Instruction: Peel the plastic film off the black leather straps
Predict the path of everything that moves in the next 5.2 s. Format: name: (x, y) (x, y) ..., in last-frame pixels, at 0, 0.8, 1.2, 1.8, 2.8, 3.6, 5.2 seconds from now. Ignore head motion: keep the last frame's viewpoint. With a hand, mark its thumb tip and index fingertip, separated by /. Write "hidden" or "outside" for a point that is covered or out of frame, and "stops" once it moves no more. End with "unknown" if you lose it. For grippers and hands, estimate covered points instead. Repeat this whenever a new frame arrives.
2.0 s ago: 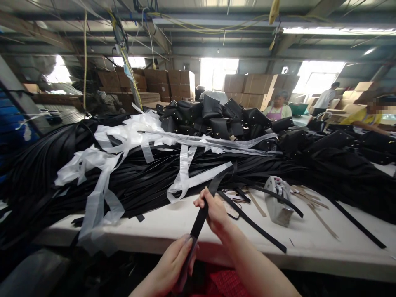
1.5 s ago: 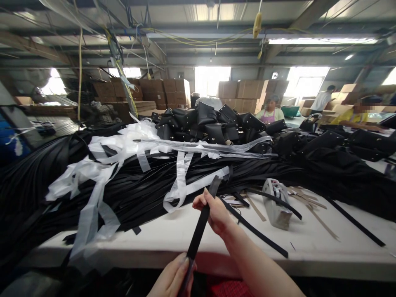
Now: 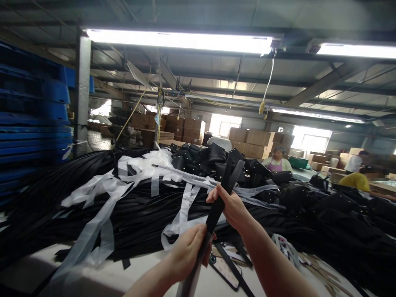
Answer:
black leather straps in plastic sleeve: (209, 231) (212, 221) (214, 228) (225, 242) (213, 229) (205, 229) (166, 242)
left hand: (208, 224)/(214, 239) (217, 202)/(222, 220) (215, 194)/(230, 213) (228, 239)/(235, 250) (217, 193)/(225, 195) (206, 191)/(208, 192) (142, 161)/(154, 168)
right hand: (219, 184)/(216, 199) (234, 157)/(229, 169) (240, 151)/(234, 166) (243, 157)/(239, 171) (222, 155)/(218, 170) (215, 155)/(212, 172) unknown

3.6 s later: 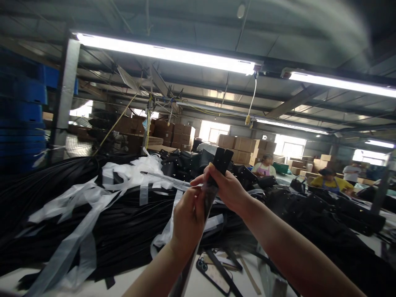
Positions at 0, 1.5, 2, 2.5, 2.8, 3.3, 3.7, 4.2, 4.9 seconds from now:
black leather straps in plastic sleeve: (198, 235) (159, 251) (183, 207) (194, 186) stops
translucent plastic sleeve: (159, 243) (159, 243) (159, 243) (159, 243) (159, 243) (190, 218) (192, 219) (193, 256) outside
left hand: (202, 195)/(203, 197) (140, 169)/(153, 176) unknown

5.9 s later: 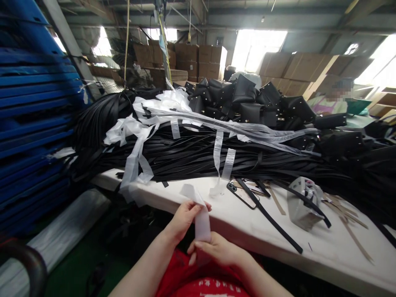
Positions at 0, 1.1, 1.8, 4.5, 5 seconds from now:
translucent plastic sleeve: (202, 221) (202, 220) (206, 214) hidden (194, 207)
pair of black leather straps: hidden hidden hidden (188, 143) (228, 179)
left hand: (204, 204)/(207, 205) (203, 204)/(202, 211) (203, 201)/(199, 201) unknown
right hand: (196, 243)/(187, 256) (203, 222)/(202, 232) (207, 218)/(203, 224) (188, 137)/(188, 139) (225, 169)/(218, 169)

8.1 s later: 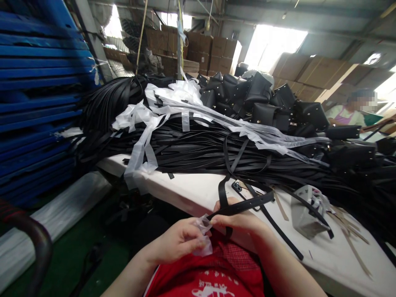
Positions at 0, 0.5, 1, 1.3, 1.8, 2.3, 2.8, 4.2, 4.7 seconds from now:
translucent plastic sleeve: (203, 235) (204, 240) (167, 218) (190, 226) (190, 240) (207, 231) (196, 222) (201, 227) (200, 240)
pair of black leather straps: (228, 209) (230, 204) (234, 191) (252, 214) (254, 215) (234, 196) (242, 200) (226, 197) (215, 200)
left hand: (207, 242)/(205, 256) (210, 237)/(201, 254) (170, 205)/(172, 209) (197, 220)/(191, 229) (194, 231)/(196, 241) (211, 227)/(205, 238) (201, 216)/(195, 224) (205, 215)/(203, 198) (211, 219)/(209, 227)
right hand: (212, 220)/(216, 220) (215, 208)/(217, 212) (228, 194)/(225, 200) (322, 171)/(294, 170) (299, 152)/(279, 156) (226, 189)/(223, 190) (265, 191)/(250, 194) (211, 200)/(214, 205) (213, 192)/(206, 197)

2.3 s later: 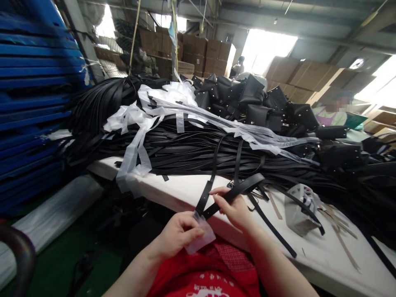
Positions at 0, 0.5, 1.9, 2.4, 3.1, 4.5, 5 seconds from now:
translucent plastic sleeve: (200, 233) (189, 224) (194, 230) (193, 243) (187, 245) hidden hidden
pair of black leather straps: (228, 197) (235, 200) (219, 198) (209, 202) (213, 192) (237, 177) (220, 191)
left hand: (204, 230)/(199, 240) (194, 219)/(189, 227) (198, 217)/(197, 200) (204, 221)/(203, 229) (206, 209)/(204, 222) unknown
right hand: (220, 191)/(216, 192) (257, 191)/(243, 194) (204, 202)/(207, 207) (206, 193)/(199, 199) (202, 191)/(188, 202) (229, 174)/(218, 178) (211, 191)/(193, 195)

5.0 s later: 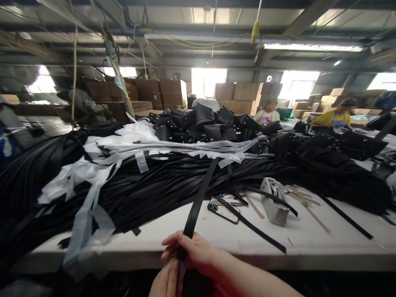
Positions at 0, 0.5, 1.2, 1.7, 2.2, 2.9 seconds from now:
translucent plastic sleeve: hidden hidden (188, 292) (190, 268) (183, 257) (164, 229)
pair of black leather straps: (192, 223) (199, 232) (199, 234) (195, 229) (190, 194) (180, 165)
right hand: (180, 229)/(165, 242) (194, 219)/(183, 228) (197, 211)/(192, 226) (189, 210)/(187, 224) (191, 160)/(190, 181) (163, 136)/(156, 148)

